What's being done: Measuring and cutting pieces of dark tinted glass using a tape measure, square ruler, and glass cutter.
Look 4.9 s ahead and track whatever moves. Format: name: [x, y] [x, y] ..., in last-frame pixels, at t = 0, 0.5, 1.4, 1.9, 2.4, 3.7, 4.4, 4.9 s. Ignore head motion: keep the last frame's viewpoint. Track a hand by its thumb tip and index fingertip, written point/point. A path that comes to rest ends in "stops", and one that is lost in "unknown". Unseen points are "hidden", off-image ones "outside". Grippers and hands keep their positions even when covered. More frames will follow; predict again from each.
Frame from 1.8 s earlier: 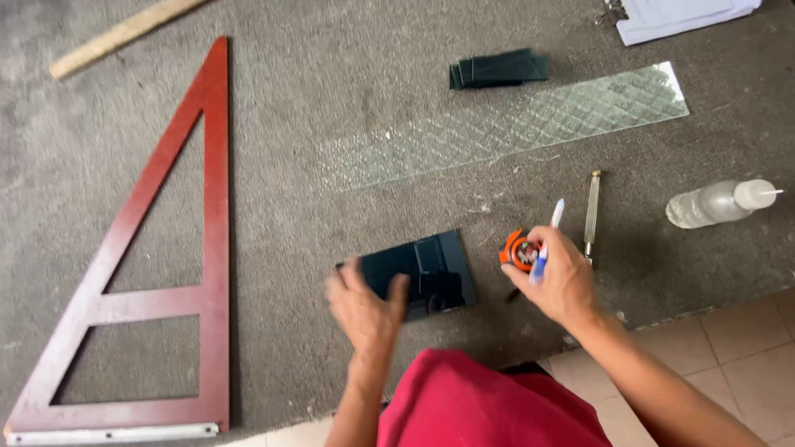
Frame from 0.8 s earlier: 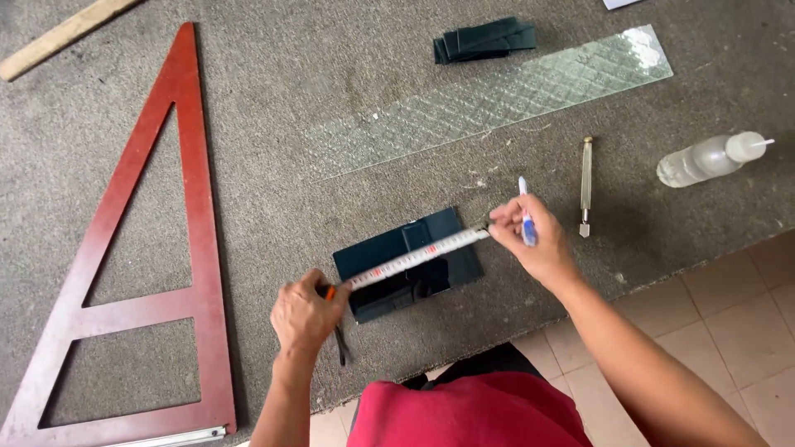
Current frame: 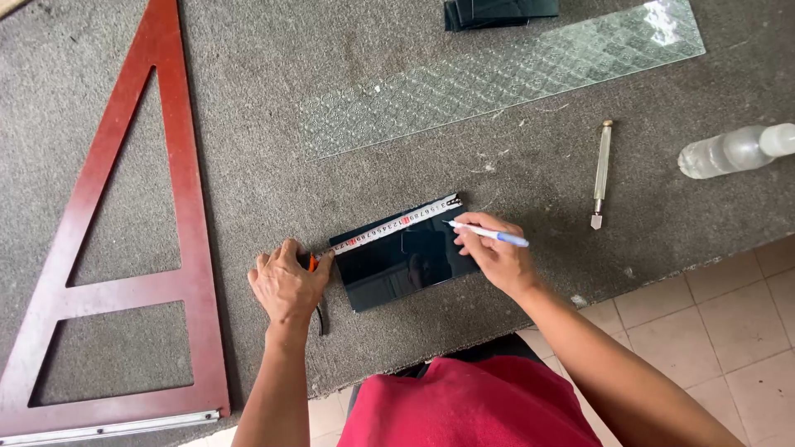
orange tape measure: [308, 263] [309, 265] [309, 265] [327, 310] [330, 318] [331, 314] [501, 280] [536, 199]
blue and white pen: [488, 233] [468, 239] [472, 239] [537, 316] [514, 315] [505, 304] [534, 300] [580, 151]
red triangular square ruler: [124, 294] [124, 294] [124, 294] [124, 294] [124, 294] [124, 294] [124, 294] [153, 291]
left hand: [327, 259]/[305, 259] [333, 258]/[304, 260] [334, 259]/[305, 260] [350, 305]/[324, 303] [350, 312]/[325, 311] [353, 309]/[326, 310] [478, 284]/[461, 279] unknown
right hand: [460, 233]/[457, 224] [450, 231]/[449, 227] [456, 230]/[456, 227] [496, 298]/[496, 290] [478, 292]/[476, 286] [475, 287]/[472, 283] [493, 302]/[508, 251] [583, 165]/[585, 141]

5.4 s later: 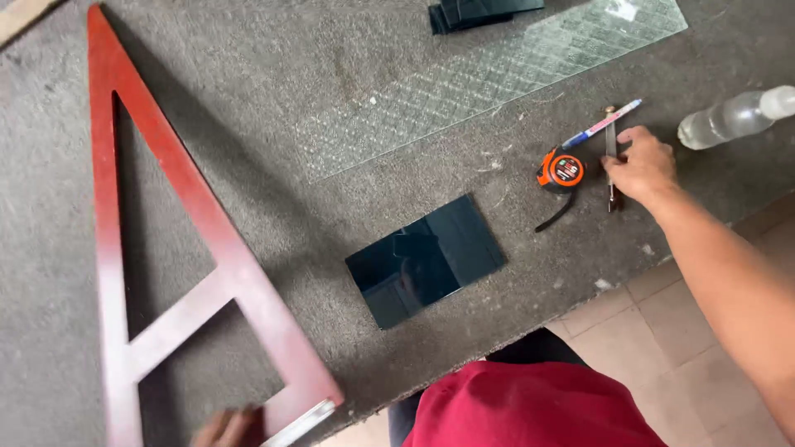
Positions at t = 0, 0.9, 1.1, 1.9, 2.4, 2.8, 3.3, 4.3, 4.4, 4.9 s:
red triangular square ruler: [181, 320] [329, 222] [324, 216] [327, 214] [320, 214] [312, 215] [305, 216] [302, 221] [301, 220] [309, 209]
glass cutter with brass cap: [611, 158] [491, 282] [492, 275] [488, 275] [485, 273] [530, 267] [531, 242] [455, 243] [463, 255] [511, 262]
left hand: [262, 419]/[261, 402] [425, 340]/[393, 290] [416, 329]/[392, 295] [416, 324]/[391, 287] [416, 323]/[390, 287] [418, 323]/[390, 266] [418, 327]/[389, 257] [418, 327]/[389, 258] [418, 329]/[390, 259] [415, 314]/[371, 280]
right hand: [607, 162]/[621, 144] [468, 305]/[466, 304] [464, 298]/[462, 299] [463, 294]/[462, 301] [464, 293]/[463, 301] [502, 261]/[490, 274] [514, 232]/[514, 242] [431, 230]/[443, 234] [442, 246]/[458, 253] [499, 263]/[495, 263]

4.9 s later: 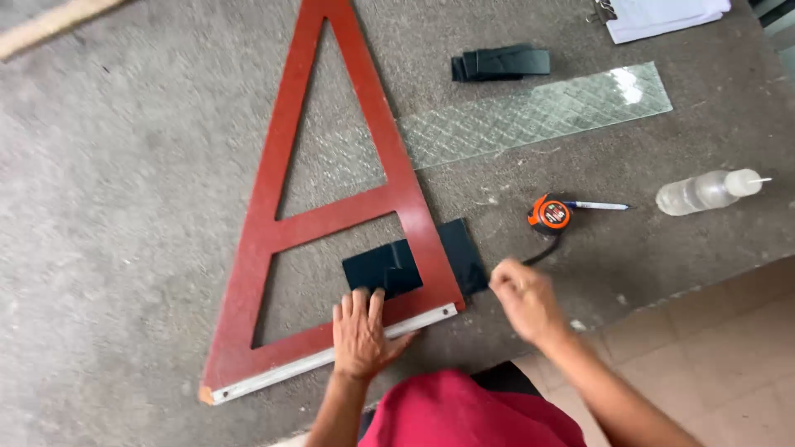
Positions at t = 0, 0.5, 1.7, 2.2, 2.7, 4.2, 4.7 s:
dark tinted glass sheet: [414, 273] [412, 279] [452, 350] [447, 351] [441, 290] [396, 290] [396, 290]
red triangular square ruler: [335, 216] [195, 302] [295, 233] [295, 233] [295, 233] [327, 252] [308, 250]
glass cutter with brass cap: [512, 283] [514, 226] stops
left hand: [419, 327]/[380, 291] [237, 440]/[185, 428] [488, 311]/[491, 265] [490, 318]/[493, 268] [412, 304]/[408, 302] [372, 385]/[343, 354] [413, 355]/[383, 317]
right hand: [501, 284]/[496, 283] [471, 246]/[472, 229] [521, 402]/[489, 389] [513, 399]/[485, 388] [504, 296]/[504, 294] [459, 351]/[461, 361] [449, 329]/[449, 333]

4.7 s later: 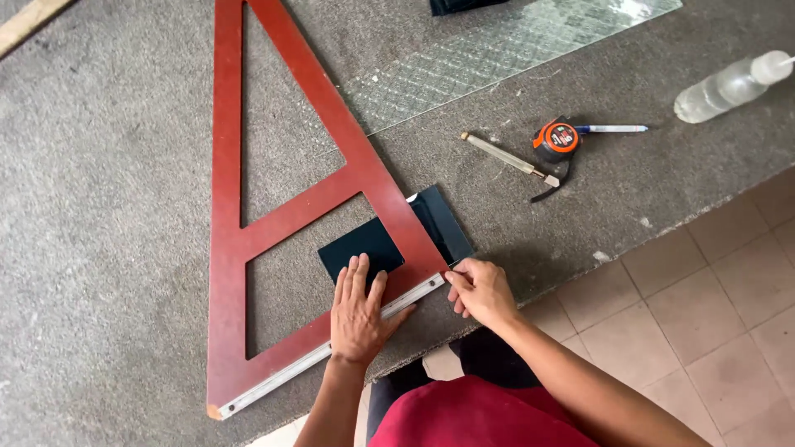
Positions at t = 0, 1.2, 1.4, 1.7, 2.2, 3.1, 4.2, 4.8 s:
dark tinted glass sheet: [395, 251] [395, 251] [395, 251] [395, 251] [395, 251] [395, 251] [395, 251] [424, 258]
red triangular square ruler: [298, 211] [305, 200] [305, 201] [310, 198] [301, 195] [292, 205] [288, 188] [139, 278]
glass cutter with brass cap: [509, 159] [509, 167] [504, 200] [478, 239] [469, 227] [438, 211] hidden hidden
left hand: [416, 305]/[382, 271] [419, 302]/[376, 248] [418, 301]/[376, 250] [412, 295]/[377, 268] [414, 296]/[377, 264] [418, 302]/[379, 244] [355, 264]/[351, 261] [265, 353]/[228, 334]
right hand: [450, 277]/[451, 281] [520, 188]/[524, 179] [495, 235]/[493, 243] [455, 269]/[453, 271] [453, 255]/[457, 272] [423, 207]/[428, 206] unknown

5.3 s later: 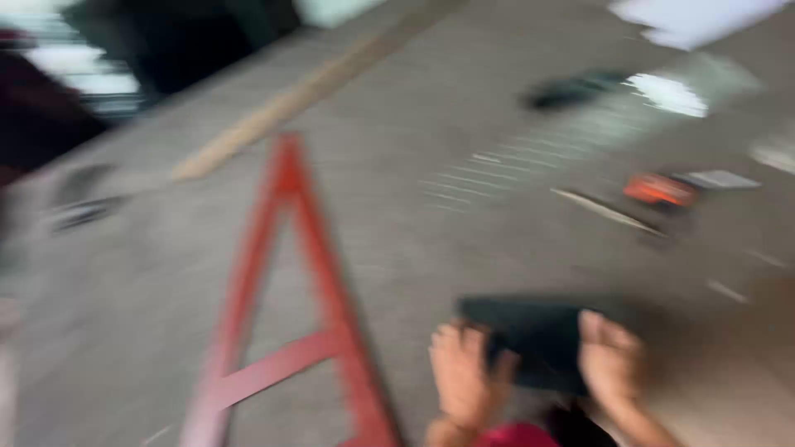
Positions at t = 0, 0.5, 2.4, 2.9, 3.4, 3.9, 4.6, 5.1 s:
dark tinted glass sheet: [537, 344] [557, 359] [476, 347] [484, 353] [490, 342] [492, 334] [480, 333] [482, 341]
clear plastic bottle with nozzle: [776, 153] [776, 153] [776, 153] outside [625, 328] [595, 329] [512, 292] [727, 198]
left hand: [508, 353]/[488, 326] [606, 306]/[599, 259] [466, 342]/[447, 360] [477, 316]/[443, 340] [476, 312]/[462, 342] [473, 304]/[460, 333] [473, 302]/[458, 324] [476, 304]/[454, 324]
right hand: [589, 314]/[588, 325] [652, 408]/[621, 399] outside outside [641, 355]/[624, 312] [610, 353]/[612, 323] [517, 318]/[533, 294] [709, 218]/[743, 190]

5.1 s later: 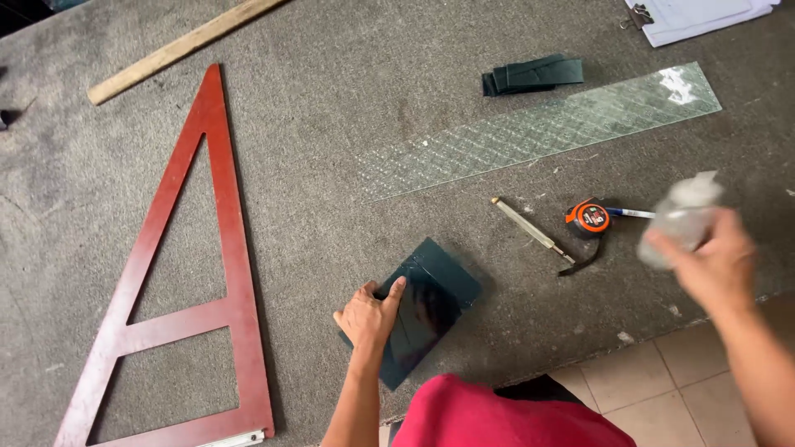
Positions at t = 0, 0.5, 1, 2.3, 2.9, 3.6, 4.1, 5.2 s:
dark tinted glass sheet: [412, 313] [432, 308] [448, 311] [421, 295] [428, 297] stops
orange tape measure: [589, 220] [589, 220] [589, 220] [589, 220] [589, 220] [589, 220] [585, 215] [355, 347]
blue and white pen: [634, 214] [634, 214] [634, 214] [634, 214] [634, 214] [645, 222] [623, 210] [533, 323]
clear plastic bottle with nozzle: [681, 222] [749, 203] stops
left hand: [403, 280]/[382, 294] [432, 273]/[404, 300] [468, 276]/[434, 286] [446, 265]/[416, 266] [374, 292]/[336, 279] [381, 361]/[355, 328] [440, 351]/[421, 317] [377, 350]/[355, 348]
right hand: [657, 239]/[701, 217] [717, 243]/[764, 229] [509, 252]/[503, 290] [563, 81]/[557, 90] [550, 232]/[555, 219] [647, 233]/[660, 224] [573, 226]/[605, 207] [502, 328]/[523, 326]

